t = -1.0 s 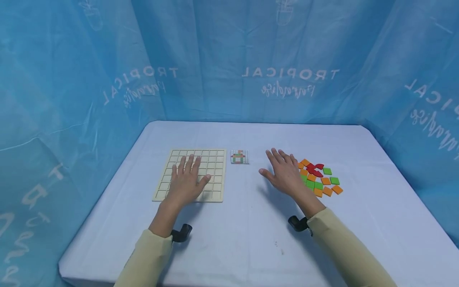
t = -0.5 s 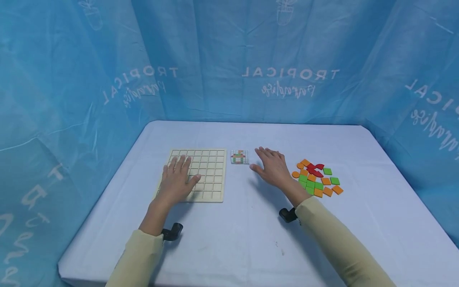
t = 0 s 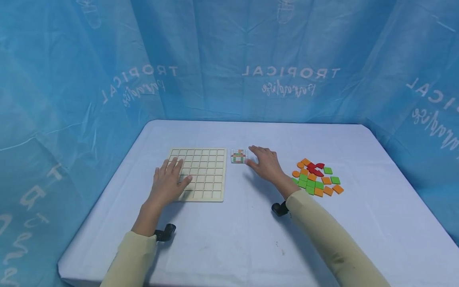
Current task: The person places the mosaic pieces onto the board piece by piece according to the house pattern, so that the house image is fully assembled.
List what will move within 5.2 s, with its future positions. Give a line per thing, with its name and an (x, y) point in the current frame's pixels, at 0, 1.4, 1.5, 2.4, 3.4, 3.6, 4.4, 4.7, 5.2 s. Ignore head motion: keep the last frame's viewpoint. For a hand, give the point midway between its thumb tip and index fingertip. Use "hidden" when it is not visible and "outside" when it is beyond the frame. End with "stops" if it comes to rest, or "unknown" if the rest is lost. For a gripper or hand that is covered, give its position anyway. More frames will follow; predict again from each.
cream grid board: (191, 175) (191, 175) (191, 175) (192, 174) (214, 175) (219, 176) (238, 177) (244, 177) (245, 177)
house pattern card: (239, 156) (239, 157) (239, 156) (240, 157) (259, 157) (264, 156) (280, 155) (283, 155) (285, 155)
right hand: (242, 154) (234, 154) (234, 154) (237, 158) (256, 157) (262, 156) (277, 155) (280, 156) (282, 156)

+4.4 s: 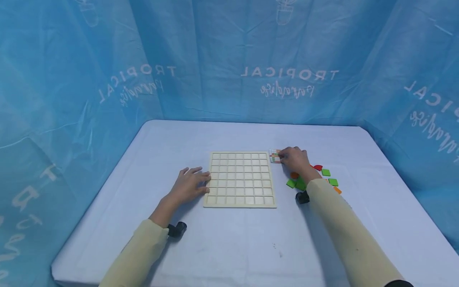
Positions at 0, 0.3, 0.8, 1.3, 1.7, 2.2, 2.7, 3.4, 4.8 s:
right hand: (275, 157) (278, 157) (280, 157) (280, 158) (280, 154) (290, 156) (311, 174) (315, 185) (316, 189)

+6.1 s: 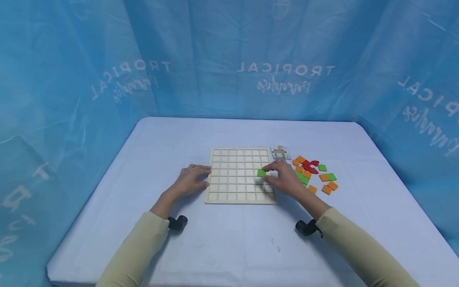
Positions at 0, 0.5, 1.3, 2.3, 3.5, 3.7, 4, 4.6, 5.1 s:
green square tile: (262, 173) (230, 173) (223, 177) stops
right hand: (258, 174) (226, 173) (219, 176) (219, 179) (285, 181) (293, 184) (296, 186) (296, 191) (296, 191)

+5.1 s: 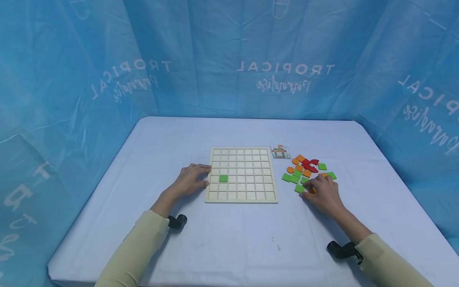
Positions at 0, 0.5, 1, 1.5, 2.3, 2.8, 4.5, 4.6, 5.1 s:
green square tile: (299, 189) (292, 187) (236, 186) (224, 186) stops
green square tile: (304, 180) (304, 180) (304, 180) (304, 180) (304, 180) (304, 180) (305, 182) (305, 182) (273, 186)
right hand: (297, 190) (288, 188) (234, 186) (221, 186) (219, 186) (233, 182) (302, 183) (302, 183) (270, 186)

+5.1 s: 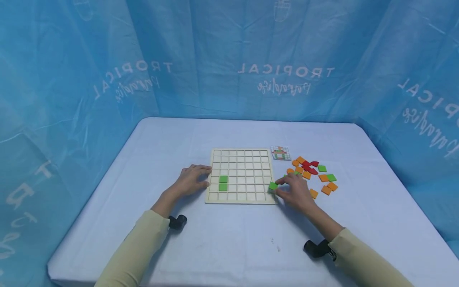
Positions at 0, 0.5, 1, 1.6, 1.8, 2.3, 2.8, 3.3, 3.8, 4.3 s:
green square tile: (273, 187) (231, 194) (222, 195) stops
orange square tile: (313, 194) (313, 194) (313, 194) (313, 194) (313, 194) (313, 194) (313, 194) (313, 194) (312, 193) (288, 192)
right hand: (270, 187) (229, 194) (219, 194) (219, 195) (220, 195) (239, 189) (294, 186) (307, 192) (308, 194) (283, 192)

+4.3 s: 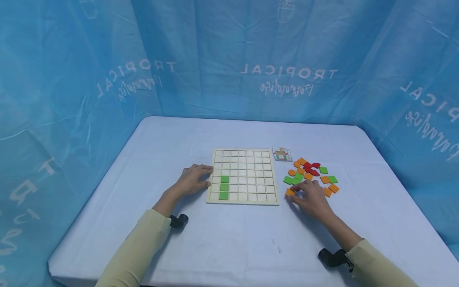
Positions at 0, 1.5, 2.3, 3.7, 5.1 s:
orange square tile: (290, 193) (233, 196) stops
orange square tile: (328, 192) (328, 192) (328, 192) (326, 193) (242, 196)
right hand: (284, 193) (228, 196) (276, 186) (319, 194) (236, 196)

